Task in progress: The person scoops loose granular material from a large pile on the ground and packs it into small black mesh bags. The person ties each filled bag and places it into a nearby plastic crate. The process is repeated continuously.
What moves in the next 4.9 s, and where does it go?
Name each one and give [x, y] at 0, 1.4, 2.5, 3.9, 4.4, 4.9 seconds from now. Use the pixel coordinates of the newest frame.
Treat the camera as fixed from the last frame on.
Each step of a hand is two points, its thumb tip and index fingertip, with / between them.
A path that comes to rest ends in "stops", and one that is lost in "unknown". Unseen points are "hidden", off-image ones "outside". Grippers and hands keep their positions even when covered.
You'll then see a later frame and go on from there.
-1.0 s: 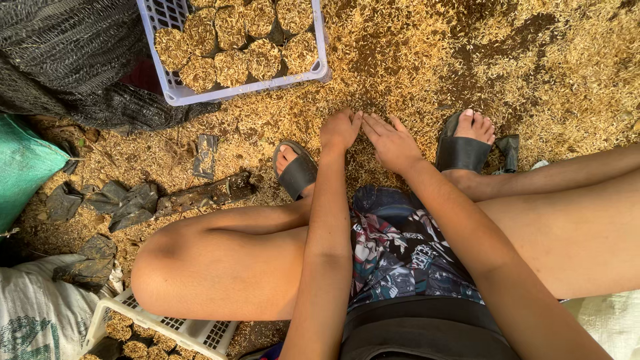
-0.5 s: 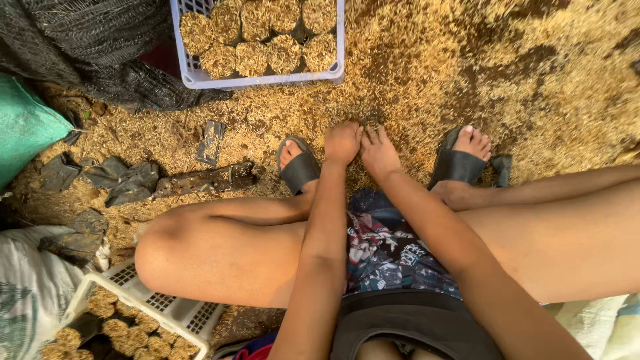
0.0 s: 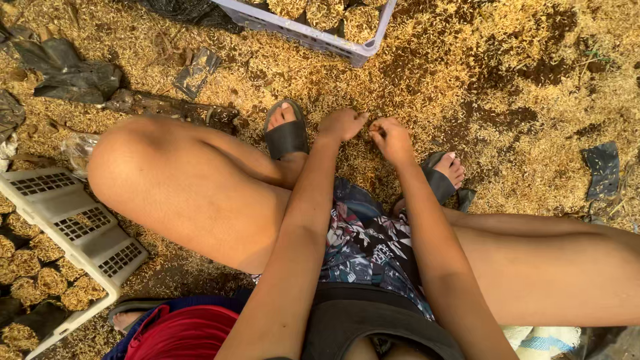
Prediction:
small black planting bag: [360, 121] [361, 113] [372, 111] [373, 117] [371, 114] [363, 109]
left hand: [362, 116]/[352, 126] [365, 108]/[359, 113] [379, 109]/[380, 104] [387, 121]/[373, 106] [381, 110]/[371, 107] [358, 101]/[351, 102]
right hand: [372, 133]/[372, 126] [376, 143]/[368, 115] [373, 147]/[378, 117] [381, 153]/[397, 129] [389, 126]/[389, 123] [389, 118]/[392, 100]

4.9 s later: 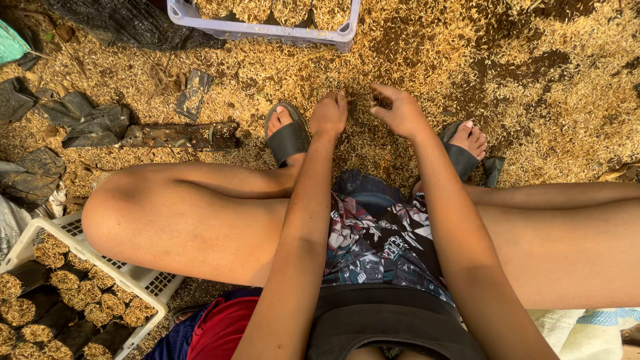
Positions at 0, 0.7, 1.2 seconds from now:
left hand: [341, 96]/[336, 97] [350, 107]/[343, 110] [359, 115]/[343, 116]
right hand: [376, 108]/[376, 88] [391, 138]/[390, 133] [374, 114]/[384, 97]

